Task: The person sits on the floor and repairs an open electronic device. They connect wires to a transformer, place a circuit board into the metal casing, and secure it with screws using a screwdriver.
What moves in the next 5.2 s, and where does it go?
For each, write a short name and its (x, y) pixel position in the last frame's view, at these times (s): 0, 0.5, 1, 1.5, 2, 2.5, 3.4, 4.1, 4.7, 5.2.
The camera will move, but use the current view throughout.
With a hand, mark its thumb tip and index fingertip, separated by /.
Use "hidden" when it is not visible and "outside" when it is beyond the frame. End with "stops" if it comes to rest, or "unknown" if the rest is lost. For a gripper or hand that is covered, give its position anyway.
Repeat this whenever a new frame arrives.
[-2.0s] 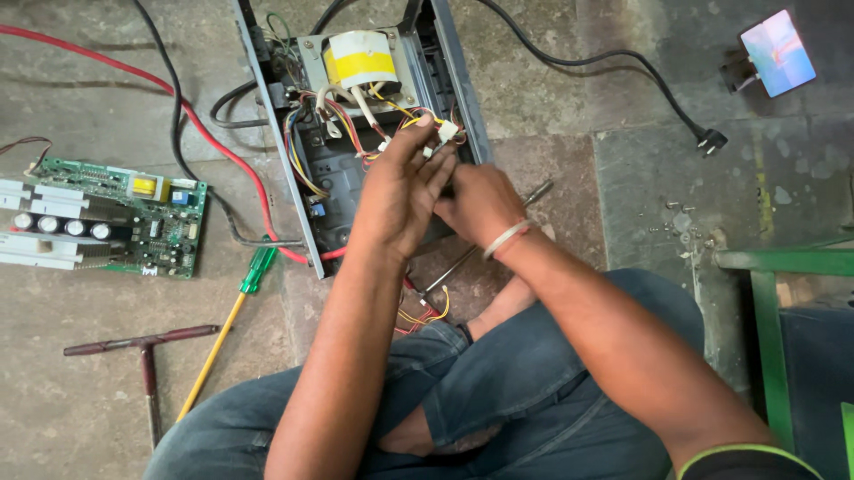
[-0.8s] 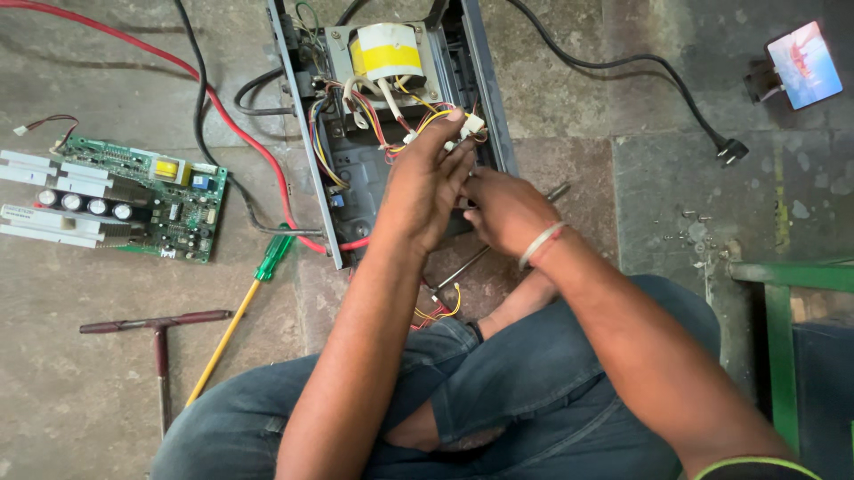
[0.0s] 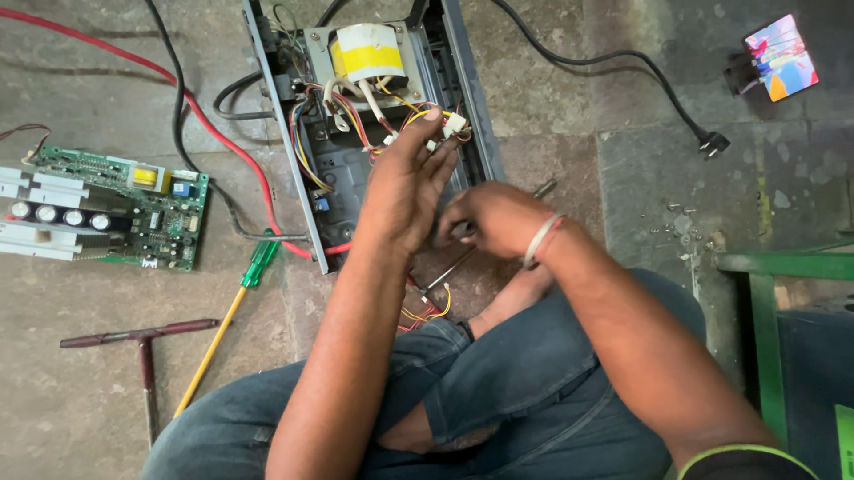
small dark cleaning brush: (460, 231) (450, 193) (454, 183) (453, 185) (456, 178) (465, 168) (451, 188) (429, 187) (410, 187) (369, 214)
bunch of transformer wires with white connectors: (416, 125) (415, 119) (419, 121) (416, 121) (417, 114) (419, 118) (424, 113) (408, 122) (419, 153) (419, 153)
left hand: (428, 119)/(440, 114) (424, 118)/(437, 112) (427, 117)/(441, 112) (427, 116)/(442, 110) (431, 114)/(446, 110) (426, 116)/(441, 110) (428, 109)/(442, 109) (467, 129)/(478, 108) (271, 197)/(253, 167) (249, 173)/(235, 148)
right hand: (466, 238)/(442, 229) (443, 206)/(461, 191) (439, 204)/(459, 187) (440, 198)/(461, 182) (442, 195)/(468, 187) (442, 192)/(472, 185) (438, 204)/(462, 195) (403, 223)/(404, 190) (409, 210)/(401, 193) (400, 230)/(394, 213)

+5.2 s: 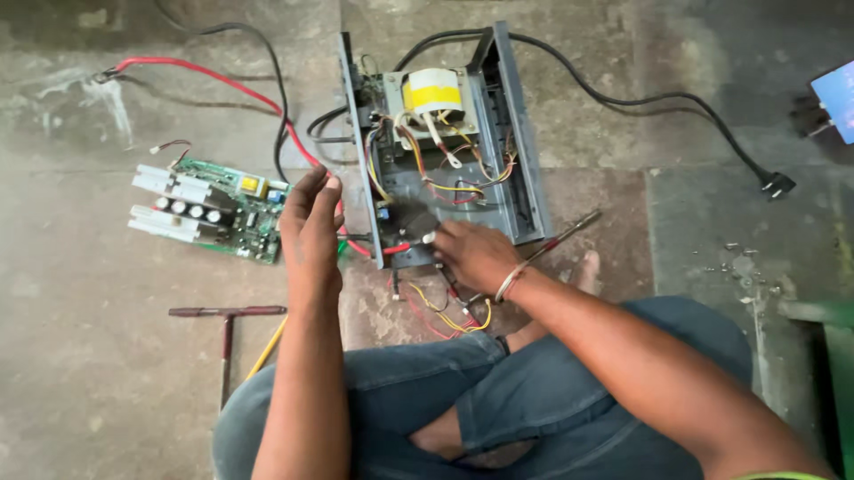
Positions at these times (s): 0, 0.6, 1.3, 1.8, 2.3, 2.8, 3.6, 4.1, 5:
small dark cleaning brush: (422, 229) (435, 189) (427, 188) (423, 182) (424, 198) (429, 253) (396, 61) (415, 58) (467, 54)
left hand: (332, 184)/(324, 169) (333, 183)/(332, 168) (324, 173)/(326, 159) (329, 174)/(331, 161) (331, 176)/(333, 162) (322, 167)/(341, 171) (350, 198)/(344, 188) (356, 192)/(350, 184) (350, 186)/(346, 177)
right hand: (447, 244)/(443, 230) (449, 214)/(438, 192) (437, 209)/(439, 183) (424, 190)/(423, 183) (446, 218)/(436, 203) (454, 258)/(452, 241) (410, 48)/(402, 41) (432, 51)/(421, 44) (481, 49)/(478, 51)

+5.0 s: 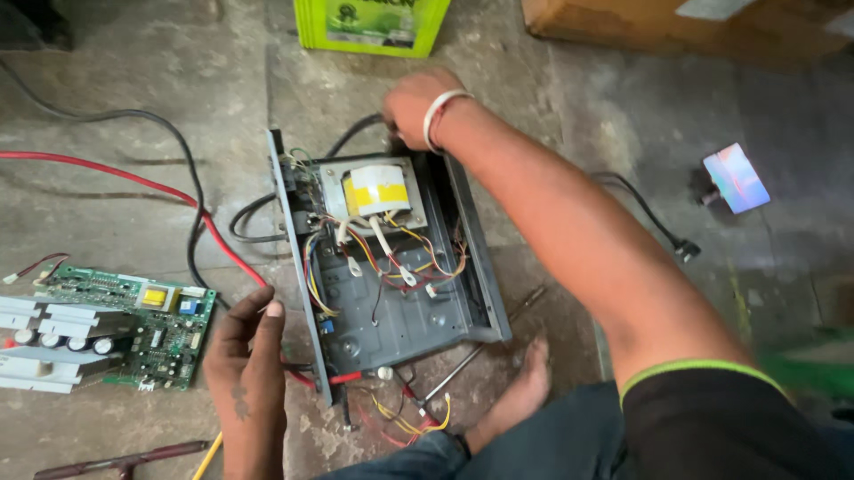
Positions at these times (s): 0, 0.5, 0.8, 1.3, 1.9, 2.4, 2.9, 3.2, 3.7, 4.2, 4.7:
small dark cleaning brush: (398, 137) (427, 173) (436, 174) (427, 167) (423, 274) (451, 355) (417, 351) (394, 347) (424, 364) (468, 334) (509, 306)
left hand: (273, 312)/(267, 294) (273, 310)/(267, 292) (274, 309)/(269, 292) (265, 305)/(263, 289) (248, 309)/(246, 289) (247, 306)/(241, 286) (247, 307)/(242, 288) (226, 312)/(229, 304) (213, 319)/(226, 307) (256, 319)/(254, 300) (256, 323)/(254, 301)
right hand: (412, 133)/(409, 134) (414, 158)/(423, 146) (425, 165)/(431, 153) (434, 185)/(440, 181) (438, 281)/(437, 270) (438, 361)/(426, 342) (420, 360)/(417, 342) (398, 358)/(389, 336) (427, 386)/(427, 361) (415, 405)/(418, 385) (502, 328)/(504, 303)

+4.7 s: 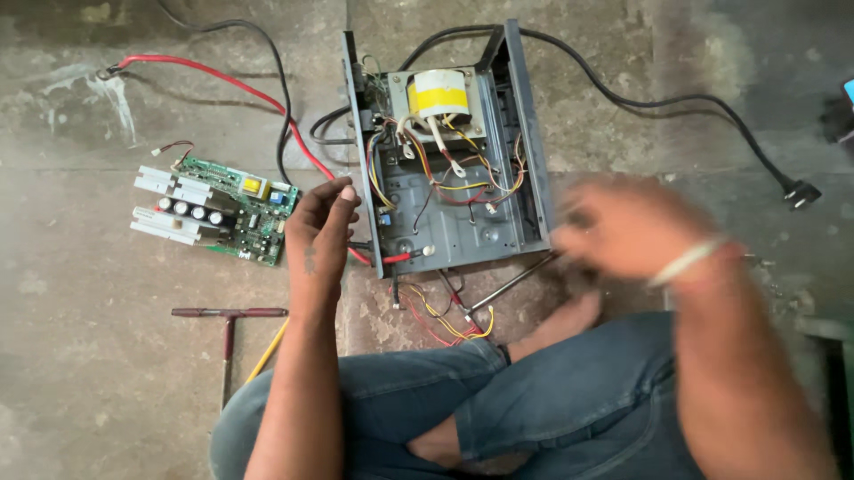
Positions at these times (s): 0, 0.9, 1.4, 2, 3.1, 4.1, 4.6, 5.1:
small dark cleaning brush: (574, 220) (494, 89) (557, 52) (592, 214) hidden hidden (569, 261) hidden
T-handle socket wrench with red grip: (526, 275) (526, 275) (526, 275) (526, 275) (526, 275) (526, 275) (512, 256) (528, 272)
red and yellow wire harness: (446, 320) (446, 320) (446, 320) (446, 320) (381, 291) (367, 305) (356, 346) (356, 346)
left hand: (350, 196)/(349, 184) (385, 197)/(365, 178) (372, 189)/(355, 172) (351, 173)/(357, 185) (430, 328)/(393, 309) (361, 331)/(332, 327) (148, 249)/(157, 232) (135, 211)/(149, 225)
right hand: (563, 237)/(570, 220) (503, 96)/(510, 67) (576, 60)/(560, 45) (583, 211)/(578, 199) (530, 203)/(543, 191) (530, 201)/(553, 184) (476, 302)/(459, 281) (480, 289)/(476, 277)

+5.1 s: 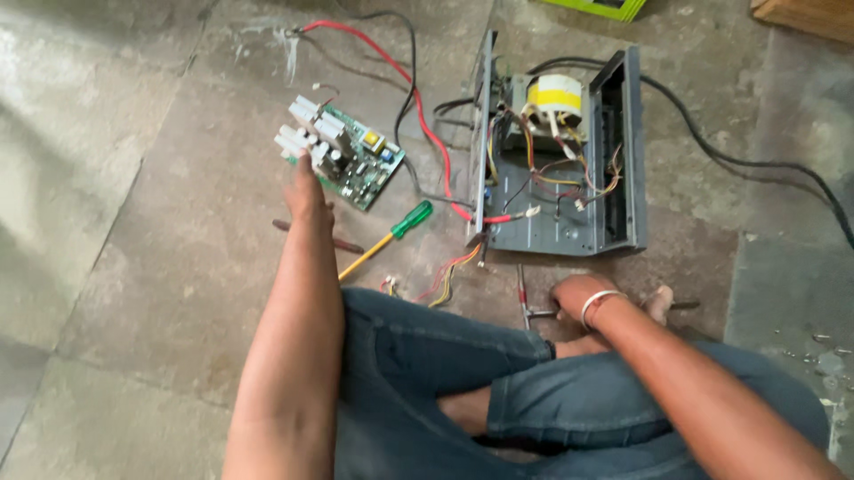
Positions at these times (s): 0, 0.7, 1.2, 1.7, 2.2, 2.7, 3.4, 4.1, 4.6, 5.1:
green circuit board with heat sinks: (342, 153) (322, 142) (430, 244) (658, 318) (642, 330) (635, 320) (623, 313) (595, 304) (593, 307) (604, 333)
T-handle socket wrench with red grip: (611, 309) (679, 332) stops
left hand: (304, 152)/(302, 171) (286, 138)/(289, 141) (351, 274)/(363, 236) (542, 353)/(528, 287) (558, 369)/(542, 294) (565, 357)/(548, 292) (597, 383)/(559, 300) (564, 364)/(530, 284) (546, 352)/(531, 293) (571, 361)/(540, 287)
right hand: (556, 312)/(554, 301) (545, 295)/(546, 275) (621, 316)/(586, 259) (767, 361)/(695, 326) (706, 350)/(658, 317) (691, 346)/(651, 306) (675, 337)/(641, 293) (644, 343)/(619, 288) (637, 348)/(614, 290) (664, 317)/(679, 281)

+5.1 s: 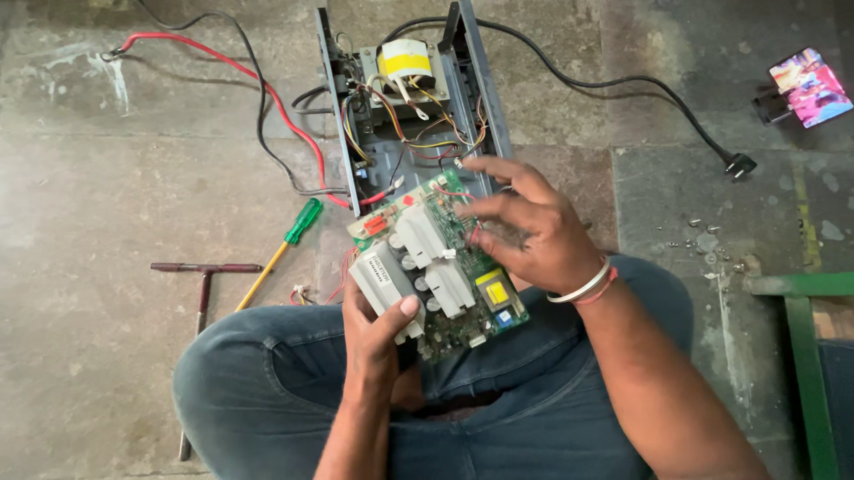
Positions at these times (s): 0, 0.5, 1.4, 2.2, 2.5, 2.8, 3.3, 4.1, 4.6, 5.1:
green circuit board with heat sinks: (438, 267) (425, 286) (424, 244) (476, 284) (445, 245) (507, 242) (572, 238) (491, 278) (469, 290) (462, 261)
left hand: (410, 300)/(386, 246) (379, 291)/(375, 250) (394, 294)/(388, 251) (401, 371)/(402, 288) (398, 311)/(402, 271) (490, 316)/(471, 268) (463, 248)/(456, 206) (441, 124)/(429, 131) (432, 112)/(445, 122) (431, 119)/(441, 117)
right hand: (476, 234)/(470, 198) (531, 179)/(526, 153) (505, 294)/(494, 255) (532, 359)/(543, 291) (495, 332)/(484, 281) (526, 320)/(518, 268) (622, 283)/(604, 263) (504, 285)/(500, 256) (499, 288)/(482, 268) (461, 283)/(480, 252)

